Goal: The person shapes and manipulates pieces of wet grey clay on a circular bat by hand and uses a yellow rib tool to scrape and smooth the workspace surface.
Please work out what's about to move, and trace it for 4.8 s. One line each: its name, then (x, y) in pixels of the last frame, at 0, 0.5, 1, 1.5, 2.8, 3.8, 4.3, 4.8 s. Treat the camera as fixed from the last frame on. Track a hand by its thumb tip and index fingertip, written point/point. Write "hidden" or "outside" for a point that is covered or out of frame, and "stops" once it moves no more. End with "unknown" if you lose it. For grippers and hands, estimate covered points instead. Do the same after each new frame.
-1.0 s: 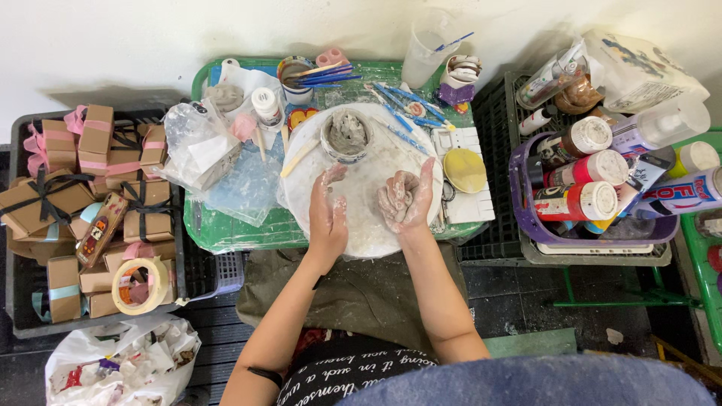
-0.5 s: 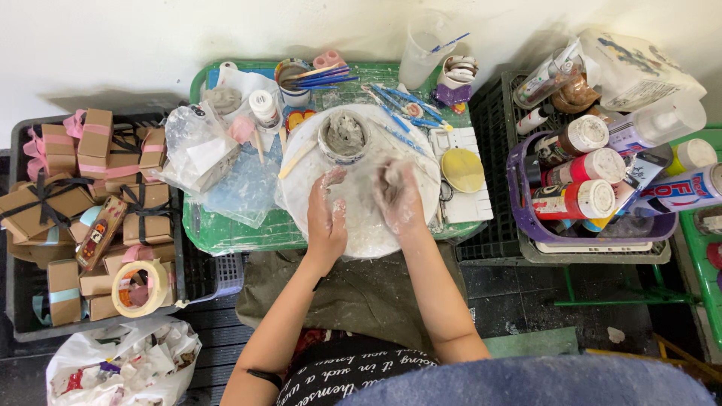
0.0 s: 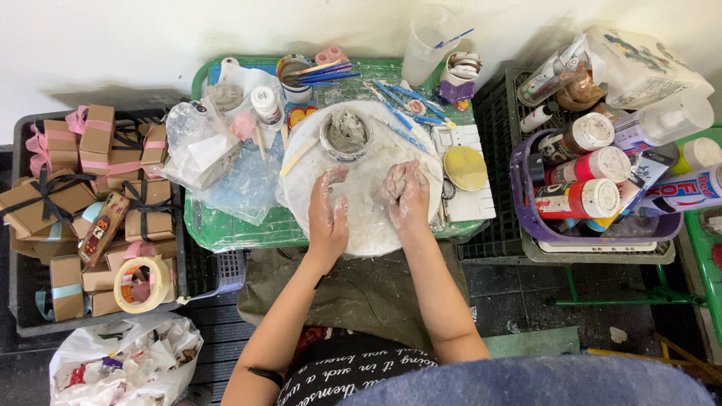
small lump of grey clay: (398, 182) (408, 179) (406, 191) (399, 171) (401, 193) (396, 188) (384, 207) (383, 215)
left hand: (345, 198)/(338, 169) (344, 199)/(338, 171) (345, 200)/(339, 171) (345, 200)/(339, 171) (349, 202)/(344, 174) (352, 202)/(345, 174) (350, 194)/(353, 153) (349, 182)/(363, 125)
right hand: (412, 162)/(401, 178) (412, 168)/(417, 154) (436, 167)/(411, 194) (413, 163)/(412, 158) (420, 171)/(402, 194) (401, 175)/(393, 187) (410, 196)/(382, 172) (396, 203)/(406, 149)

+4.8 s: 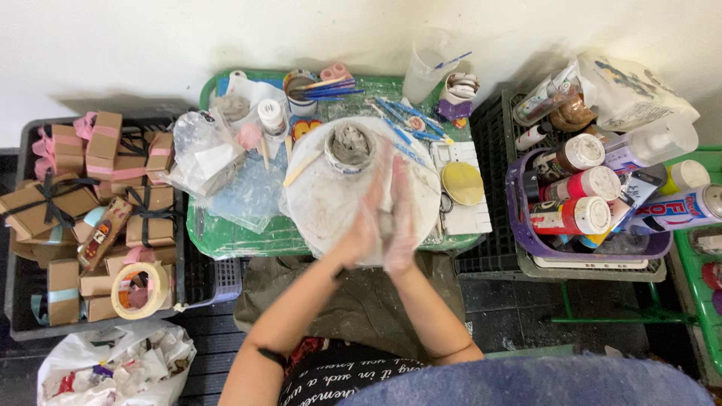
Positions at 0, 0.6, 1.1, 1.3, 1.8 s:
small lump of grey clay: (385, 223) (371, 232) (393, 234) (368, 224) (395, 221)
left hand: (354, 191)/(367, 137) (329, 203)/(358, 134) (369, 249)/(370, 171) (367, 228)/(371, 159) (359, 236)/(382, 164)
right hand: (398, 211)/(408, 161) (377, 218)/(418, 156) (443, 230)/(439, 150) (394, 217)/(398, 167) (437, 220)/(446, 138)

